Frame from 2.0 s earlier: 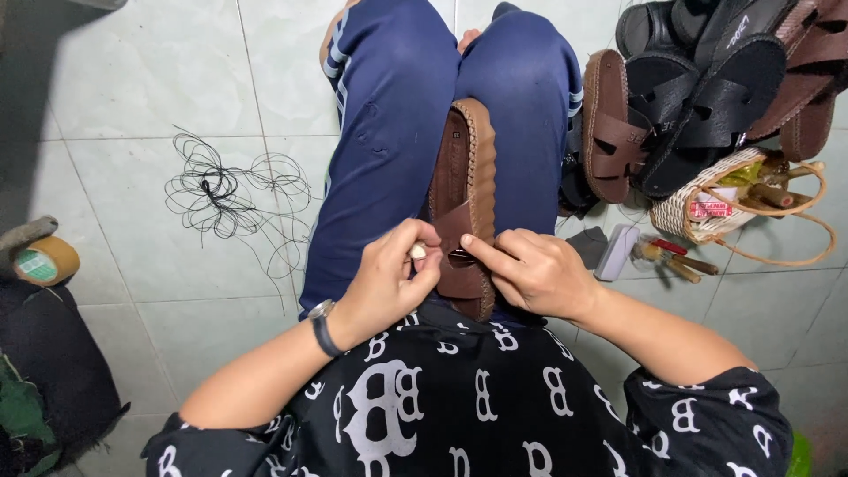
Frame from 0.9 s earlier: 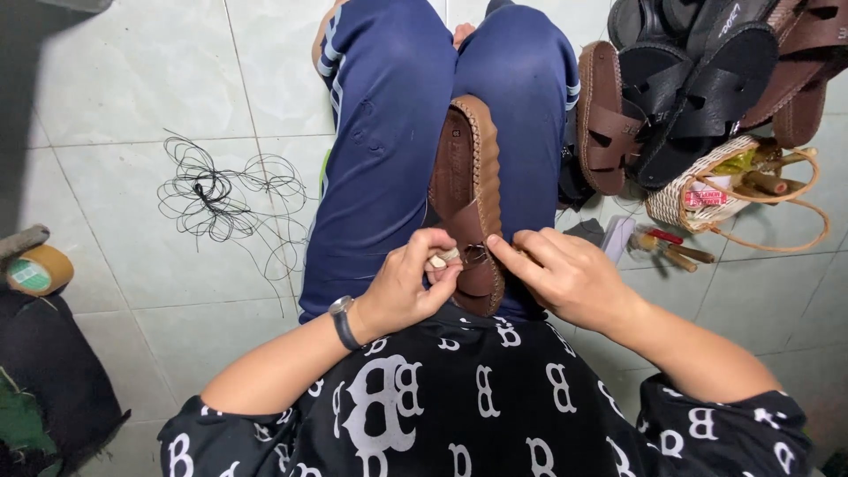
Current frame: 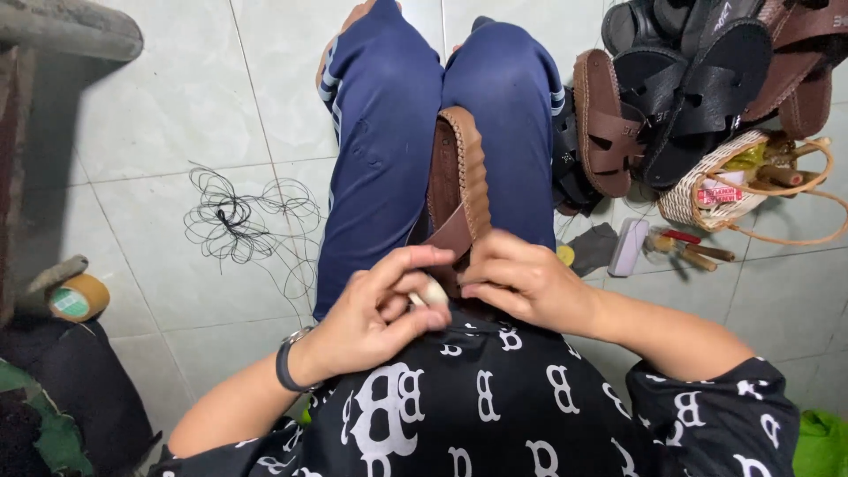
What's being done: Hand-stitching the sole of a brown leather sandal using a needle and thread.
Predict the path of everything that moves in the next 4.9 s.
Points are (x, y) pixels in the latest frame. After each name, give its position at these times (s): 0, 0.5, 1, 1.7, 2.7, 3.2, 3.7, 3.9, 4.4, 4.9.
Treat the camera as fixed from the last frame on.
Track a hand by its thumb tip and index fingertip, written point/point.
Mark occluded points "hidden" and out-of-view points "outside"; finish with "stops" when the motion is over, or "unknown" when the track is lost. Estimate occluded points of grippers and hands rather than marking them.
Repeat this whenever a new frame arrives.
wooden-handled stitching awl: hidden hidden hidden hidden (466, 249) (463, 251) (559, 255) (525, 280) (523, 263) (522, 247)
strand of stitching thread: (431, 255) (432, 248) (433, 241) (440, 263) (459, 251) (457, 253) (506, 250) (460, 272) (471, 267) (483, 261)
left hand: (443, 316)/(448, 253) (268, 235)/(271, 182) (424, 223)/(439, 237) (247, 233)/(232, 226) (461, 267)/(446, 271) (451, 259)/(439, 248) (462, 273)/(463, 247) (434, 282)/(420, 242) (411, 260)/(386, 247) (399, 264)/(381, 238)
right hand: (469, 284)/(459, 282) (586, 208)/(583, 190) (508, 236)/(467, 225) (528, 240)/(490, 236) (497, 254)/(489, 242) (496, 258)/(480, 246) (598, 279)/(553, 243) (498, 281)/(487, 276) (562, 242)/(550, 215) (514, 252)/(507, 199)

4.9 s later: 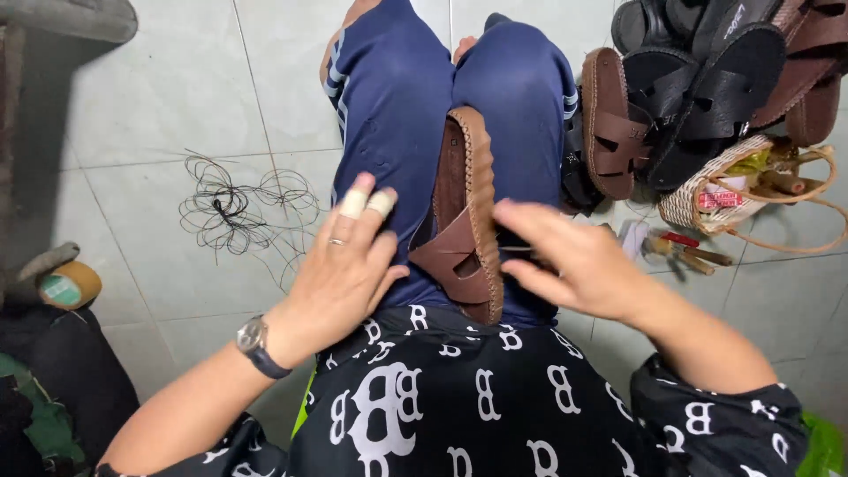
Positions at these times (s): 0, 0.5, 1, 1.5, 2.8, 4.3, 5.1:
wooden-handled stitching awl: (527, 252) (494, 245) (498, 250) hidden hidden hidden (527, 242)
strand of stitching thread: (489, 266) (503, 261) (504, 270) hidden (464, 223) hidden hidden
left hand: (402, 266)/(383, 239) (376, 172)/(393, 185) (429, 263)/(405, 256) (426, 202)/(427, 236) (443, 254)/(476, 226) (436, 228)/(451, 219) (439, 238)/(449, 249)
right hand: (519, 256)/(514, 203) (495, 241)/(473, 218) (501, 247)/(478, 221) (494, 237)/(468, 219) (495, 314)/(484, 259) (508, 253)/(490, 239) (524, 251)/(501, 235)

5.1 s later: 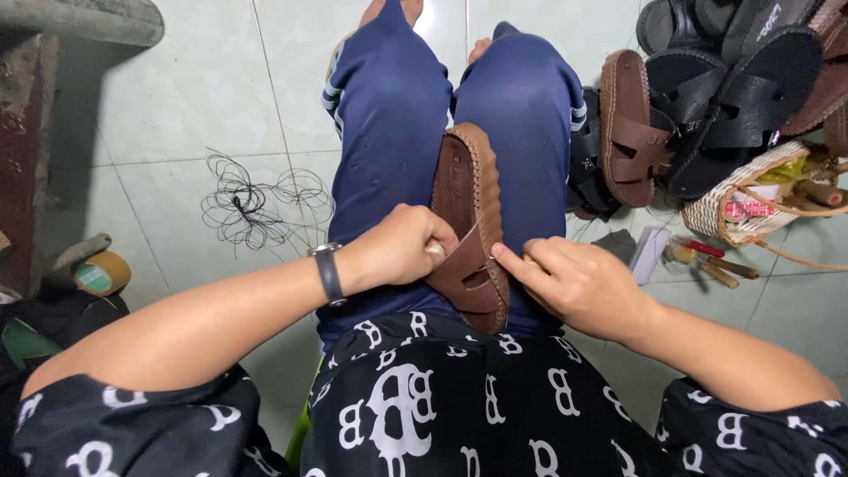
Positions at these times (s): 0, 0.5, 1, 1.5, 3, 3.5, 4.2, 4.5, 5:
wooden-handled stitching awl: (530, 261) (543, 278) (558, 298) hidden hidden (574, 234) (544, 252) (532, 258) (515, 269)
strand of stitching thread: hidden (513, 302) (510, 289) hidden (426, 246) (500, 283) (387, 228) (420, 232) (470, 238)
left hand: (444, 250)/(454, 260) (353, 182)/(369, 177) (373, 222)/(378, 224) (350, 226)/(364, 222) (225, 189)/(252, 164) (435, 224)/(438, 246) (477, 282)/(471, 233) (462, 286)/(458, 214) (443, 237)/(457, 227)
right hand: (527, 270)/(504, 252) (520, 316)/(510, 317) (514, 301)/(504, 304) (497, 277)/(498, 280) outside (518, 265)/(470, 238) (523, 269)/(497, 249) (509, 267)/(493, 252) (516, 271)/(494, 254)

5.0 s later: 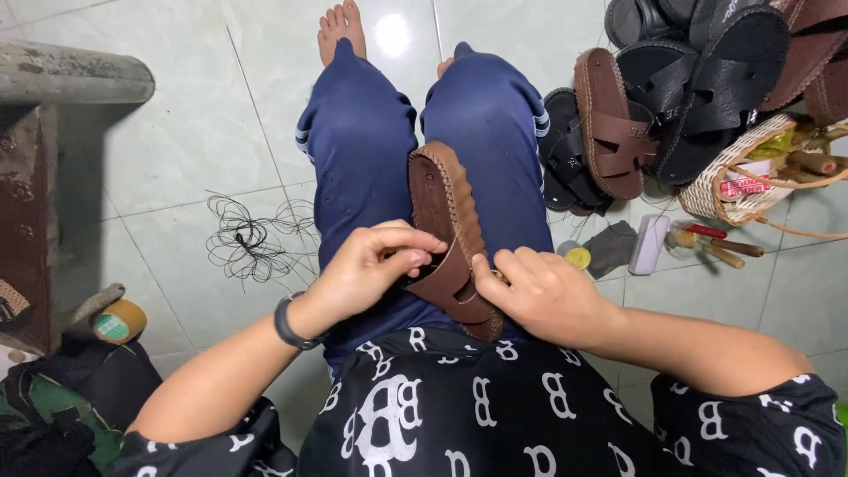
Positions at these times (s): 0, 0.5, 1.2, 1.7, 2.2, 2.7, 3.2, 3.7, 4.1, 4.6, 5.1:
brown leather sandal: (449, 238) (453, 240) (451, 242) (451, 242) (451, 242) (458, 240) (459, 234) (524, 231) (533, 228) (474, 219) (489, 220)
wooden-handled stitching awl: (502, 274) (519, 287) (546, 305) (526, 274) (513, 274) (522, 260) (567, 263) hidden hidden hidden hidden
strand of stitching thread: (455, 250) (501, 250) (452, 261) (413, 269) (493, 252) (500, 234) (507, 225) (487, 276) (591, 258) (483, 250) (550, 257)
left hand: (428, 252)/(441, 241) (427, 257)/(447, 266) (386, 269)/(407, 256) (384, 266)/(391, 258) (380, 217)/(393, 246) (461, 292)/(447, 249) (479, 274)/(467, 243) (467, 241)/(478, 220) (497, 245)/(480, 261) (452, 260)/(448, 253) (479, 279)/(468, 258)
right hand: (503, 277)/(480, 262) (615, 265)/(524, 226) (507, 315)/(505, 322) (498, 288)/(485, 230) (511, 283)/(505, 252) (517, 270)/(487, 255) (506, 269)/(488, 253) (561, 277)/(555, 263) (564, 272)/(549, 263) (527, 262)/(506, 241) (532, 261)/(518, 241)

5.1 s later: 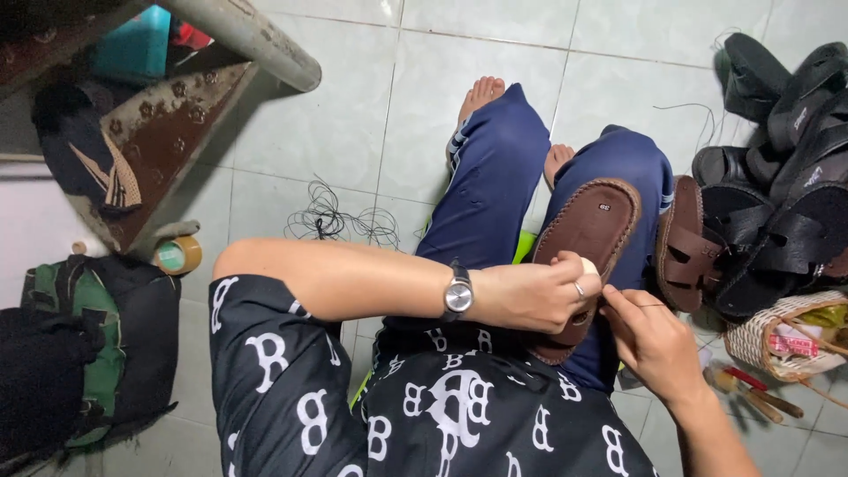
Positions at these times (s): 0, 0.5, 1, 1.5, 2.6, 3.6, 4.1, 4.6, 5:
brown leather sandal: (584, 262) (559, 270) (554, 269) (569, 253) (564, 258) (570, 261) (566, 263) (567, 261) (557, 262)
wooden-handled stitching awl: hidden hidden (604, 304) hidden (652, 362) (629, 333) (611, 302) (617, 323) (613, 315)
strand of stitching thread: (636, 306) (622, 301) (620, 305) hidden (601, 322) (586, 306) (581, 278) (587, 304) (499, 251)
left hand: (574, 299)/(566, 280) (547, 266)/(562, 257) (528, 288)/(547, 265) (534, 243)/(546, 249) (522, 259)/(508, 264) (471, 247)/(483, 245) (530, 281)/(552, 277) (520, 278)/(544, 275) (411, 212)/(450, 210)
right hand: (608, 313)/(604, 289) (592, 313)/(581, 287) (597, 314)/(580, 288) (595, 348)/(555, 328) (617, 346)/(615, 342) (605, 320)/(612, 296) (609, 303)/(608, 302) (588, 317)/(593, 320) (728, 348)/(715, 340)

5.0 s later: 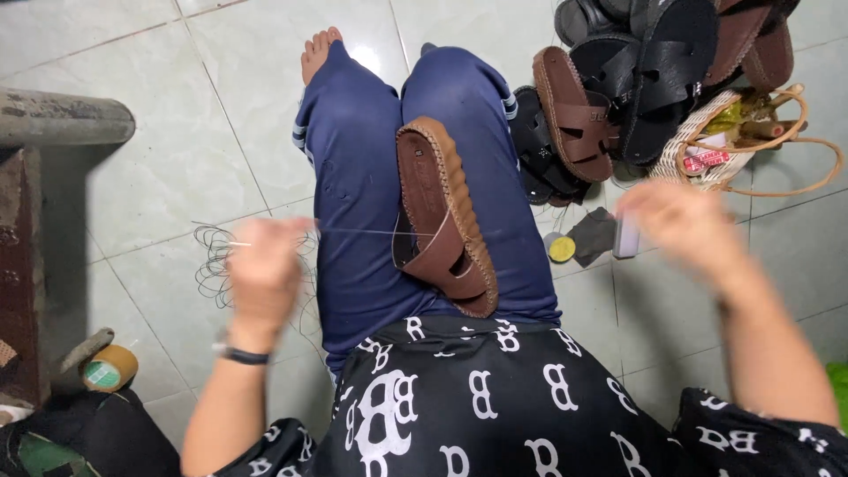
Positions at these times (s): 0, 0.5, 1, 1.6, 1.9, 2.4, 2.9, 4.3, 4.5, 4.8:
wooden-handled stitching awl: (510, 249) (503, 242) (507, 226) hidden hidden hidden (469, 233) hidden hidden (522, 253)
strand of stitching thread: (384, 233) (397, 238) (373, 209) (422, 220) (448, 226) hidden hidden (500, 245) (480, 236) (476, 240)
left hand: (268, 245)/(308, 221) (404, 258)/(385, 264) (325, 179)/(312, 170) (441, 264)/(434, 230) (425, 241)/(439, 240) (429, 230)/(438, 205) (432, 243)/(448, 218) (394, 233)/(415, 219) (399, 234)/(416, 223) (384, 235)/(405, 224)
right hand: (635, 214)/(622, 212) (493, 245)/(476, 221) (493, 242)/(466, 222) (482, 244)/(474, 232) (484, 245)/(471, 227) (592, 223)/(554, 184) (504, 243)/(474, 229) (571, 249)/(543, 222) (500, 248)/(484, 237) (508, 246)/(499, 238)

